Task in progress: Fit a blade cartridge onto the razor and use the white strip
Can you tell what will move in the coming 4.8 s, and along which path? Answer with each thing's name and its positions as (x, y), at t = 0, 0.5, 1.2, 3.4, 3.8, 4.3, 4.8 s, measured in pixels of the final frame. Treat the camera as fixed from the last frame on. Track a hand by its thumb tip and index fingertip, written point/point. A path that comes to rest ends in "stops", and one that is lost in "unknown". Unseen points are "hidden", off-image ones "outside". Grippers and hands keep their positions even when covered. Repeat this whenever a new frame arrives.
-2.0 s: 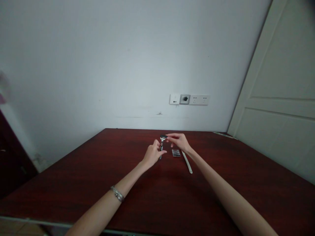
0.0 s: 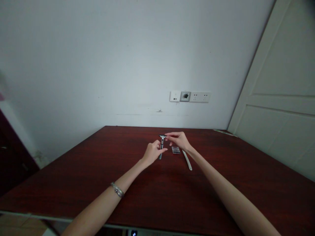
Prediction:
dark blade cartridge with green edge: (163, 136) (163, 136) (163, 137) (160, 141) (160, 142) stops
left hand: (167, 150)/(161, 149) (167, 149)/(162, 150) (165, 147)/(159, 150) (153, 147)/(153, 139) (153, 149)/(153, 141) (153, 151)/(154, 139) (154, 151)/(156, 141)
right hand: (166, 137)/(165, 135) (166, 138)/(164, 136) (166, 138)/(164, 137) (160, 154)/(163, 152) (159, 155)/(163, 153) (161, 151)/(166, 155) (177, 147)/(179, 151)

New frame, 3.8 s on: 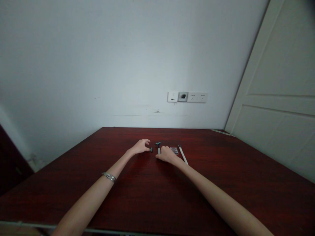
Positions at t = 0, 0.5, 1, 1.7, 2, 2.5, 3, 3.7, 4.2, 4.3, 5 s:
dark blade cartridge with green edge: (152, 149) (152, 149) (151, 149) (163, 146) (165, 148) (166, 148) (168, 142) (166, 143) (169, 142) (172, 141) (174, 150)
left hand: (150, 150)/(150, 142) (150, 152)/(151, 140) (151, 152)/(154, 142) (163, 151)/(165, 139) (165, 153)/(168, 139) (166, 154)/(170, 142) (164, 144)/(164, 142) (163, 143)/(163, 143) (162, 142)/(162, 143) (162, 143)/(163, 143) (173, 155)/(172, 142)
right hand: (157, 157)/(160, 154) (159, 153)/(163, 156) (174, 148)/(177, 152) (169, 146)/(170, 149) (167, 148)/(167, 150) (168, 147)/(167, 148) (170, 142)/(170, 142) (170, 145)/(169, 142) (173, 144)/(171, 143) (176, 143)/(175, 143) (177, 150)/(176, 150)

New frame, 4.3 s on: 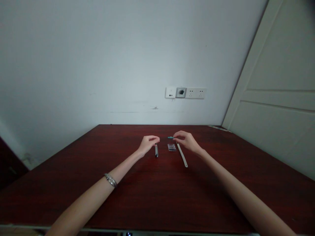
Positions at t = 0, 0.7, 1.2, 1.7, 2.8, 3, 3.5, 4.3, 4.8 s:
silver and black razor handle: (156, 149) (156, 149) (156, 149) (156, 149) (156, 149) (156, 149) (188, 138) (212, 147) (214, 147)
dark blade cartridge with green edge: (155, 141) (155, 141) (155, 141) (155, 141) (154, 141) (154, 141) (184, 131) (206, 140) (208, 139)
dark blade cartridge with green edge: (170, 138) (172, 147) (172, 147) (172, 148) hidden hidden hidden hidden hidden
left hand: (160, 140)/(161, 139) (171, 152)/(170, 138) (170, 151)/(171, 137) (169, 151)/(169, 138) (142, 132)/(144, 131) (143, 132)/(145, 131) (161, 143)/(161, 137) (169, 150)/(171, 139) (169, 149)/(172, 140)
right hand: (174, 140)/(173, 139) (175, 146)/(174, 146) (175, 146)/(174, 146) (177, 143)/(177, 144) (154, 149)/(156, 147) (155, 149)/(156, 148) (187, 140)/(190, 143) (210, 148)/(214, 150) (206, 143)/(211, 146)

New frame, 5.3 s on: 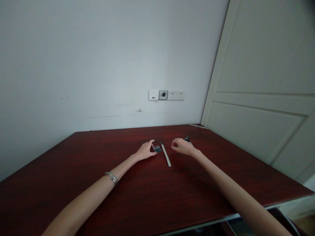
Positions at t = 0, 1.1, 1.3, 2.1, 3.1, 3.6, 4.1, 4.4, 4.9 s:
clear plastic cartridge case: (157, 149) hidden hidden (197, 145) stops
long white strip with dark tip: (165, 154) (165, 154) (165, 154) (165, 154) (166, 154) (179, 144) (208, 146) (207, 147) (207, 149)
left hand: (157, 154)/(155, 141) (153, 148)/(154, 141) (152, 149)/(153, 142) (148, 149)/(150, 143) (142, 144)/(145, 141) (143, 145)/(142, 140) (134, 144)/(131, 139) stops

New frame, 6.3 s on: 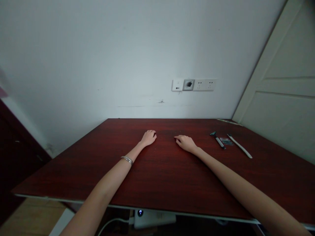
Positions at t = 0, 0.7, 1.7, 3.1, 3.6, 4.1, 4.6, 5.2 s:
silver and black razor handle: (220, 142) (220, 142) (220, 137) (153, 131) (152, 140) stops
dark blade cartridge with green edge: (213, 134) (213, 134) (214, 129) (155, 124) (154, 132) stops
clear plastic cartridge case: (227, 141) (227, 141) hidden (225, 139) (226, 141) (221, 137) (175, 137) (165, 140)
left hand: (156, 135)/(156, 133) (172, 131)/(173, 131) (191, 134)/(193, 136) (156, 130)/(153, 135) (155, 138)/(151, 141) (155, 139)/(151, 143) (155, 140)/(151, 142) (156, 136)/(151, 140)
right hand: (177, 140)/(174, 138) (231, 136)/(228, 134) (222, 140)/(224, 143) (229, 142)/(221, 135) (230, 145)/(223, 139) (221, 140)/(220, 137) (174, 141)/(173, 137) (164, 143)/(162, 137)

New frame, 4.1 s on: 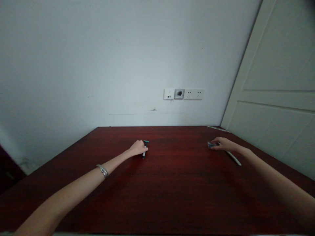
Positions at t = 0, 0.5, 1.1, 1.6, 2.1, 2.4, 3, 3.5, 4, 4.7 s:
clear plastic cartridge case: (212, 144) (167, 146) (157, 149) stops
long white strip with dark tip: (230, 153) (230, 153) (230, 153) (230, 153) (230, 153) (230, 152) (230, 152) (202, 146) (169, 148) (166, 151)
left hand: (146, 149)/(143, 153) (147, 149)/(143, 153) (148, 145)/(142, 150) (131, 135)/(132, 141) (134, 134)/(135, 139) (136, 135)/(136, 139) stops
right hand: (212, 148)/(210, 145) (166, 151)/(165, 146) (156, 153)/(154, 147) (186, 137)/(184, 135) unknown

